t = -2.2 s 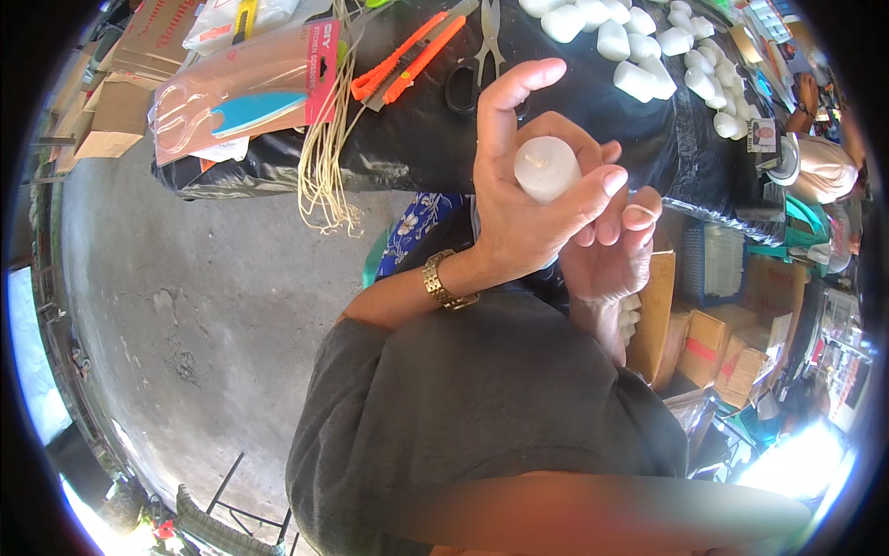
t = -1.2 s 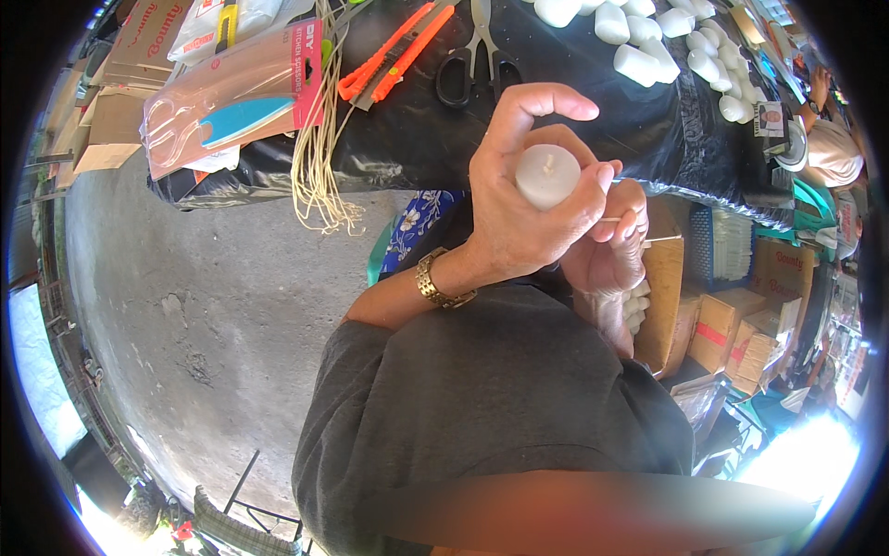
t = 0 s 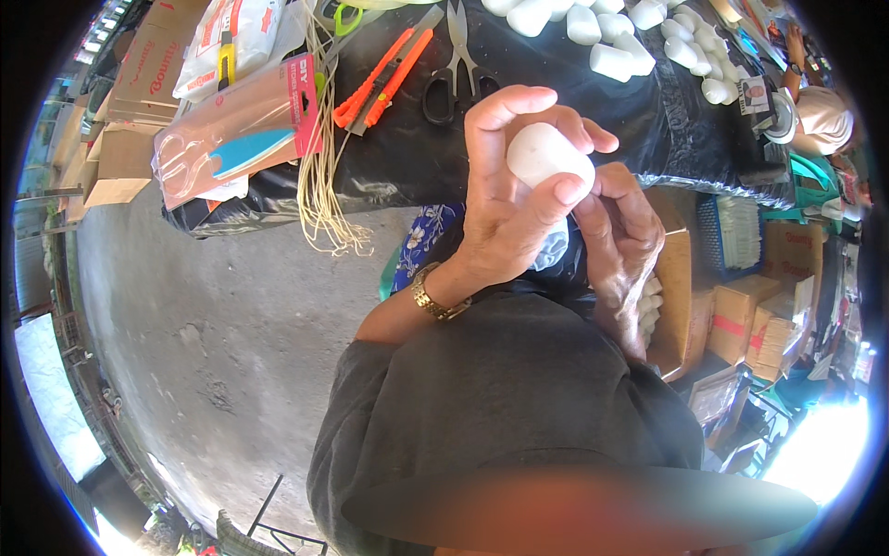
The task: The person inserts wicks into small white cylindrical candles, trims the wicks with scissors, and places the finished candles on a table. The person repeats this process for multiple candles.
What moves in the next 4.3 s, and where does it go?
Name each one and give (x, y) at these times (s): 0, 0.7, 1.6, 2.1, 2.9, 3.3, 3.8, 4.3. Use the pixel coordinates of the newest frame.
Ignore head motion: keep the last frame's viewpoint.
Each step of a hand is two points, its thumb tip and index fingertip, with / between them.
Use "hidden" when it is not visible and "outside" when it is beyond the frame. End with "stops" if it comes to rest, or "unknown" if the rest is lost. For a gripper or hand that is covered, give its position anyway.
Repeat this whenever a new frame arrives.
small white candle: (549, 160) (550, 160) (545, 192) (543, 204) (512, 196) (497, 192) hidden hidden
left hand: (581, 189)/(535, 81) (592, 199)/(535, 80) (557, 200)/(566, 106) (559, 203)/(565, 147) (548, 202)/(553, 192) (535, 185)/(536, 181) (543, 178)/(549, 170) (555, 181)/(554, 181)
right hand: (571, 191)/(578, 186) (565, 196)/(567, 180) (567, 203)/(571, 184) (592, 182)/(602, 174) (572, 201)/(584, 188) (552, 201)/(570, 182) (558, 187)/(569, 167) (568, 191)/(582, 177)

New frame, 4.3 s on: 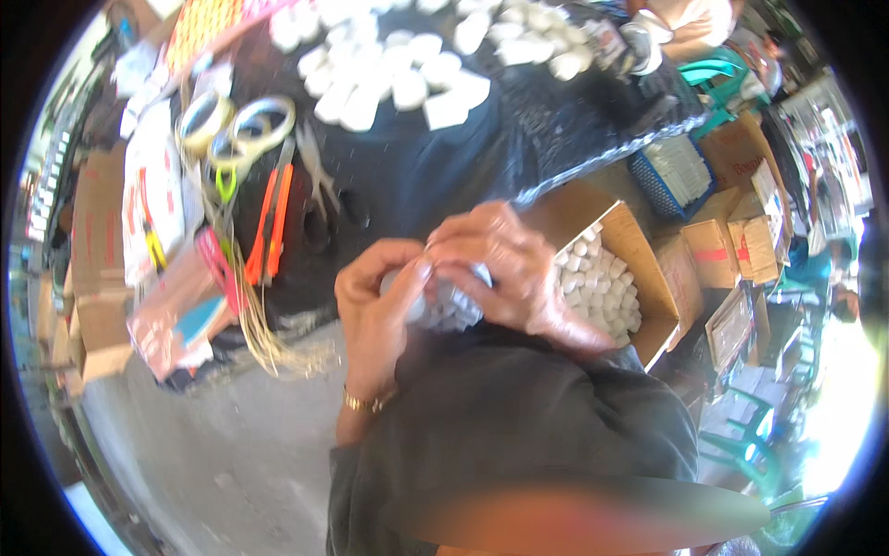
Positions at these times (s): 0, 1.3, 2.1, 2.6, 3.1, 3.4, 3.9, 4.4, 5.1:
small white candle: hidden (363, 277) (362, 252) (375, 269) (373, 266) (375, 260) (373, 254) (370, 248) (311, 278)
wick string: hidden (415, 266) hidden hidden hidden hidden hidden hidden (387, 284)
thin wicking needle: hidden (408, 246) (448, 254) (441, 250) (435, 247) (432, 245) (428, 243) (422, 248) hidden
left hand: (426, 263)/(428, 261) (382, 242)/(376, 242) (404, 241)/(299, 185) (408, 234)/(337, 197) (402, 236)/(364, 206) (400, 230)/(378, 201) (396, 229)/(386, 198) (394, 228)/(388, 200) (314, 266)/(296, 238)
right hand: (442, 265)/(441, 250) (460, 265)/(462, 244) (482, 262)/(458, 275) (472, 253)/(447, 259) (452, 249)/(431, 260) (447, 247)/(428, 257) (442, 242)/(424, 254) (434, 240)/(418, 258) (520, 170)/(504, 169)

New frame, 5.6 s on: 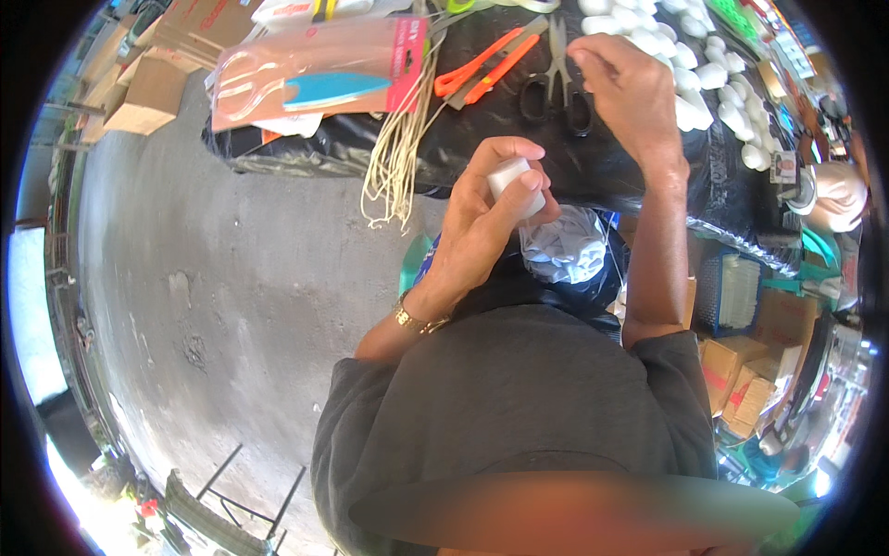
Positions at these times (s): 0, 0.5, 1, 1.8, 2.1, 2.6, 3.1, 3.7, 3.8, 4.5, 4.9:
small white candle: (515, 186) (503, 208) (475, 141) (447, 74) (446, 76) (444, 79) (442, 83) hidden hidden hidden hidden
wick string: (579, 195) (556, 194) (533, 194) (510, 181) (475, 182) (462, 167) hidden hidden hidden hidden hidden
black-handled scissors: (557, 69) (557, 69) (565, 50) (582, 94) (599, 99) (612, 99) stops
orange box cutter: (486, 65) (486, 65) (486, 65) (486, 65) (480, 51) (468, 37) (474, 43) (500, 59) stops
pink kitchen scissors package: (320, 74) (320, 74) (320, 74) (291, 76) (278, 108) (278, 107) (287, 101) stops
left hand: (540, 177)/(539, 153) (528, 206)/(534, 190) (496, 136)/(498, 115) (473, 82)/(464, 39) (465, 76)/(447, 56) (462, 62)/(436, 53) (467, 71)/(444, 69) (478, 76)/(465, 65) (477, 79)/(466, 67) (460, 77)/(450, 76) (450, 67)/(441, 71)
right hand: (580, 57)/(575, 47) (502, 104)/(488, 77) (521, 130)/(510, 92) (602, 157)/(596, 140) (626, 141)/(617, 119) (547, 152)/(528, 90) (527, 87)/(510, 45) outside outside outside outside

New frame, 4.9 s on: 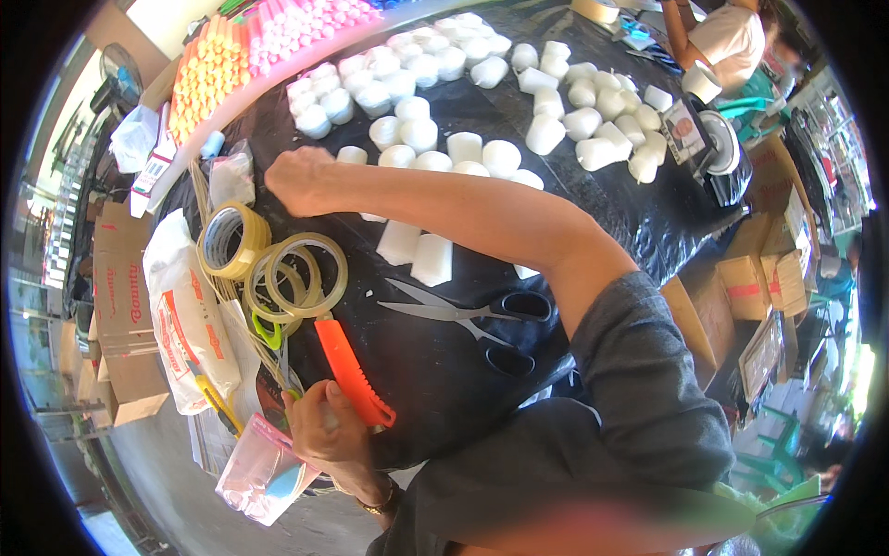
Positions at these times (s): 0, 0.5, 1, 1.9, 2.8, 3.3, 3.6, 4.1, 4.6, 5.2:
small white candle: hidden hidden hidden (326, 410) (328, 410) (336, 410) (340, 410) (347, 409) (337, 410) (303, 498)
small white candle: (432, 259) (432, 259) (432, 259) (432, 259) (404, 255) (475, 182) hidden hidden hidden hidden
left hand: (329, 385)/(326, 385) (318, 386)/(317, 385) (316, 385)/(314, 385) (325, 378)/(320, 376) (327, 380)/(326, 381) (336, 378)/(331, 378) (339, 378)/(333, 379) (343, 377)/(335, 379) (335, 377)/(327, 378) (316, 479)/(258, 490)
right hand: (299, 196)/(297, 188) (457, 117)/(460, 107) (534, 101)/(513, 88) (515, 207)/(500, 178) (418, 302)/(392, 264) (497, 189)/(465, 157) (467, 241)/(427, 215) (421, 238)/(389, 222) (407, 186)/(379, 167) (315, 310)/(273, 322)

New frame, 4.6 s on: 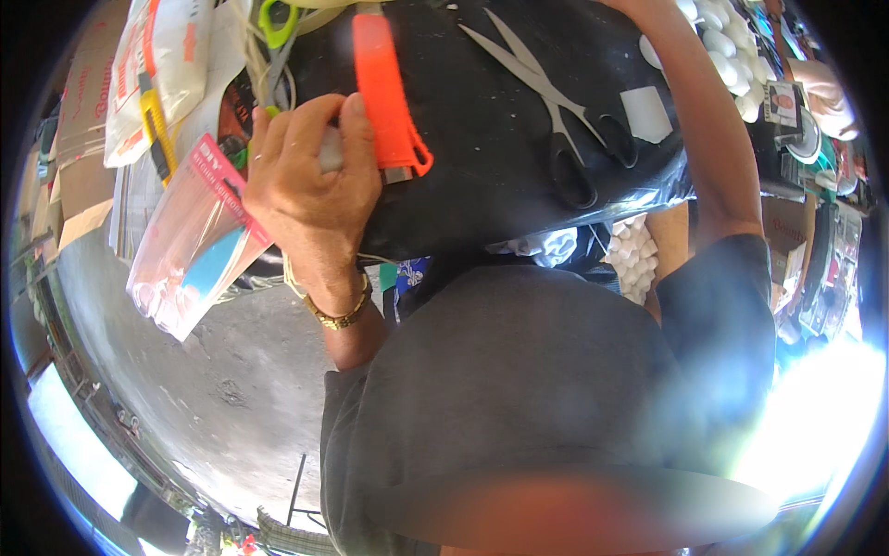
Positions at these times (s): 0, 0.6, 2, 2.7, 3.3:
small white candle: (331, 149) (233, 281) (320, 245) (242, 282) hidden
pink kitchen scissors package: (195, 239) (195, 239) (191, 256) (184, 277) hidden
green-handled scissors: (276, 58) (276, 58) (319, 77) (340, 49) (340, 49)
left hand: (351, 97)/(335, 97) (265, 245)/(164, 264) (343, 232)/(322, 205) (252, 251)/(223, 228) (235, 270)/(176, 252)
right hand: outside (366, 5)/(295, 6) (338, 66)/(300, 80) outside outside

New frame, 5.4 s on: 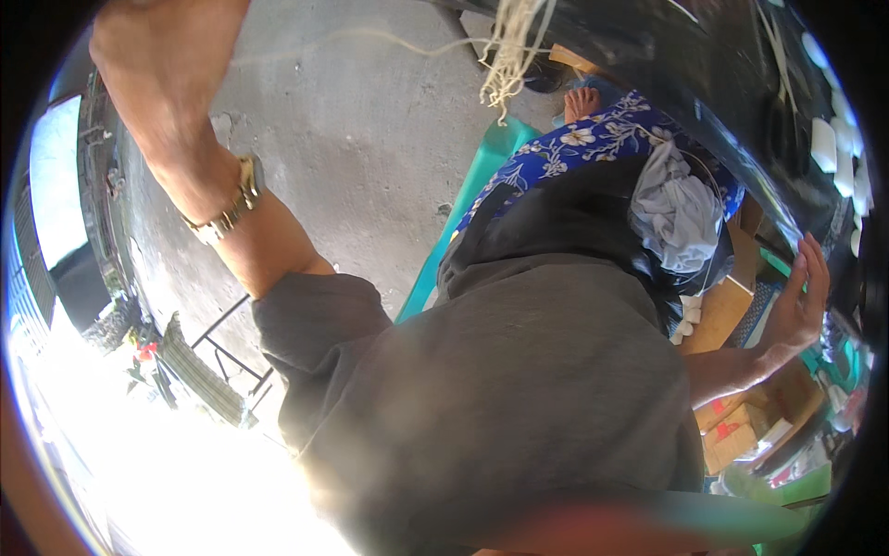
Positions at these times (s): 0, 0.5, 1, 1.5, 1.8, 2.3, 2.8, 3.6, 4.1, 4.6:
small white candle: hidden hidden hidden hidden (864, 314) (852, 282) (842, 268) (837, 264) (836, 262) (835, 257)
wick string: (375, 36) (449, 114) hidden hidden hidden hidden hidden hidden hidden hidden
right hand: (802, 256)/(803, 239) (800, 336)/(807, 330) (724, 393)/(724, 394) (817, 328)/(823, 307) (847, 280)/(853, 251) (851, 272)/(860, 266) (839, 265)/(855, 254) (831, 261)/(850, 251) (828, 257)/(847, 249) (828, 252)/(848, 247)

